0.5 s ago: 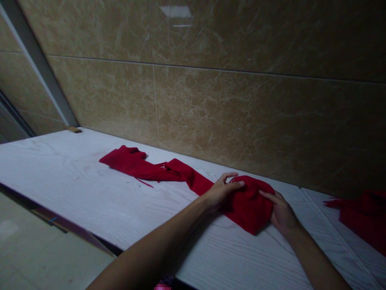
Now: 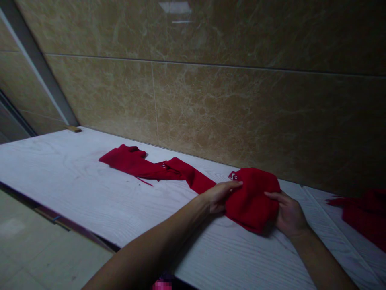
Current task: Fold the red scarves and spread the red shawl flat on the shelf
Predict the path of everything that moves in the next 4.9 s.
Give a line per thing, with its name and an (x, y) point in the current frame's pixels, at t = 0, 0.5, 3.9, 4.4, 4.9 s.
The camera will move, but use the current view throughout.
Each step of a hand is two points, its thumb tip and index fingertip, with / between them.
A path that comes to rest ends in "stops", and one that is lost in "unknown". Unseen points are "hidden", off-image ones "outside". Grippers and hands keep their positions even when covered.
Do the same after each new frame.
red fringed shawl: (192, 176) (193, 177) (201, 182) stops
left hand: (243, 185)/(249, 186) (234, 171)/(240, 176) (254, 192)/(254, 190) (250, 190)/(248, 190) (238, 173)/(232, 176)

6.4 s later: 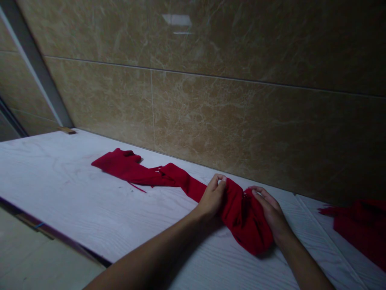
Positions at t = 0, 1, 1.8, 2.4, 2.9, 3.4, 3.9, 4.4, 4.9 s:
left hand: (229, 176)/(226, 183) (236, 188)/(230, 187) (239, 206)/(240, 198) (239, 190)/(239, 195) (224, 214)/(237, 201) (221, 179)/(222, 180) (234, 180)/(226, 182) (240, 193)/(233, 196) (231, 203)/(229, 203)
right hand: (250, 191)/(250, 189) (249, 191)/(247, 191) (250, 193)/(248, 187) (266, 188)/(267, 183) (292, 191)/(296, 189) (287, 190)/(290, 188) (279, 189)/(279, 188) (233, 210)/(230, 197) (275, 197)/(268, 186)

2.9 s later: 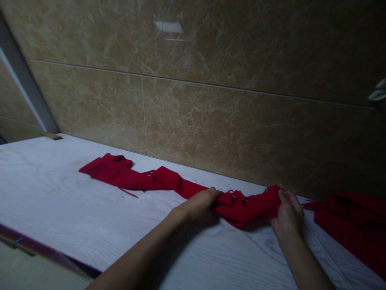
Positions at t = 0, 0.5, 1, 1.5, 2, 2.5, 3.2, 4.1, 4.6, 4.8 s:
red fringed shawl: (186, 188) (177, 184) (180, 185) (182, 187) (183, 187) (185, 186) (211, 207) (247, 153) (243, 148) (243, 158)
left hand: (215, 214)/(227, 201) (211, 180)/(212, 181) (222, 180)/(216, 182) (228, 193)/(223, 196) (221, 203)/(220, 203) (219, 188)/(222, 191) (215, 199)/(212, 199) (189, 116)/(185, 124) (198, 118)/(196, 122) (207, 125)/(196, 132)
right hand: (276, 188)/(280, 187) (272, 188)/(275, 186) (264, 187)/(265, 186) (223, 209)/(220, 197) (260, 194)/(254, 185) (272, 192)/(267, 189) (296, 191)/(292, 194) (381, 149)/(376, 162) (374, 152)/(371, 160) (365, 162)/(354, 170)

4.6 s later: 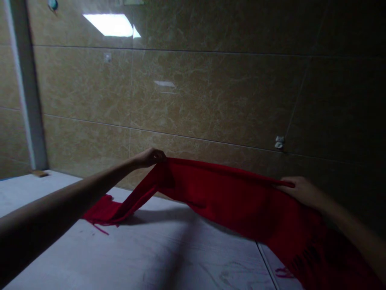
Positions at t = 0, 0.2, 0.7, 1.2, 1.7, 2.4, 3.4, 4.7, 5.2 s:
red fringed shawl: (196, 184) (196, 192) (194, 251) (150, 241) (167, 247) (164, 257) (170, 256) (159, 256) (162, 256)
left hand: (165, 162)/(164, 164) (169, 167)/(164, 171) outside (123, 251)/(125, 254) (123, 240)/(122, 243) (137, 201)/(137, 201) (103, 233)/(101, 237) (76, 221)/(76, 225) (73, 217)/(69, 223)
right hand: (273, 185)/(277, 191) (273, 192)/(273, 198) (290, 260)/(275, 253) (157, 245)/(155, 249) (139, 265)/(133, 254) outside (127, 275)/(119, 266) outside (86, 271)/(81, 266)

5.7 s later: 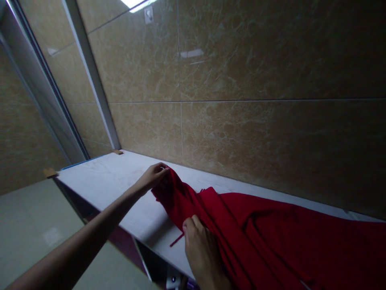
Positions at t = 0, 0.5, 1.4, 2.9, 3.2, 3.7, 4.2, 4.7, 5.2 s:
red fringed shawl: (256, 238) (272, 238) (286, 237) (298, 249) (300, 248) (295, 244) (293, 226) (289, 242) (291, 243)
left hand: (173, 169)/(168, 172) (176, 165)/(174, 167) (186, 168)/(182, 171) (182, 199)/(174, 207) (197, 199)/(191, 203) (193, 177)/(187, 181) (192, 172)/(188, 177) (183, 227)/(173, 226) (174, 200)/(176, 202)
right hand: (193, 231)/(183, 234) (218, 231)/(212, 230) (274, 256)/(262, 253) (210, 220)/(206, 221) (204, 232)/(195, 222) (231, 240)/(223, 251) (271, 229)/(262, 227) (208, 245)/(201, 231) (213, 236)/(203, 237)

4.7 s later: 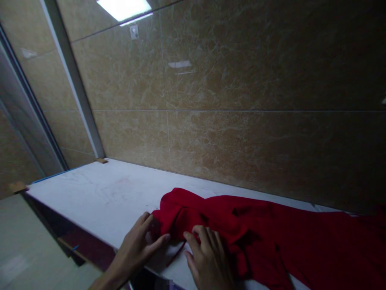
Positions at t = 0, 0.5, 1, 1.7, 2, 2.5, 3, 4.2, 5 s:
red fringed shawl: (262, 235) (263, 236) (263, 226) (259, 231) (257, 229) (263, 218) (268, 224) (275, 206) (280, 212)
left hand: (167, 231)/(159, 231) (160, 205)/(162, 207) (173, 167)/(170, 173) (176, 201)/(166, 212) (176, 202)/(168, 209) (177, 183)/(177, 189) (220, 186)/(214, 186) (206, 193)/(196, 197) (205, 194)/(201, 197)
right hand: (193, 247)/(185, 233) (197, 237)/(187, 239) (236, 246)/(230, 246) (191, 230)/(185, 213) (196, 222)/(187, 222) (243, 228)/(237, 224) (267, 199)/(265, 199) (258, 208)/(269, 230) (257, 228)/(251, 220)

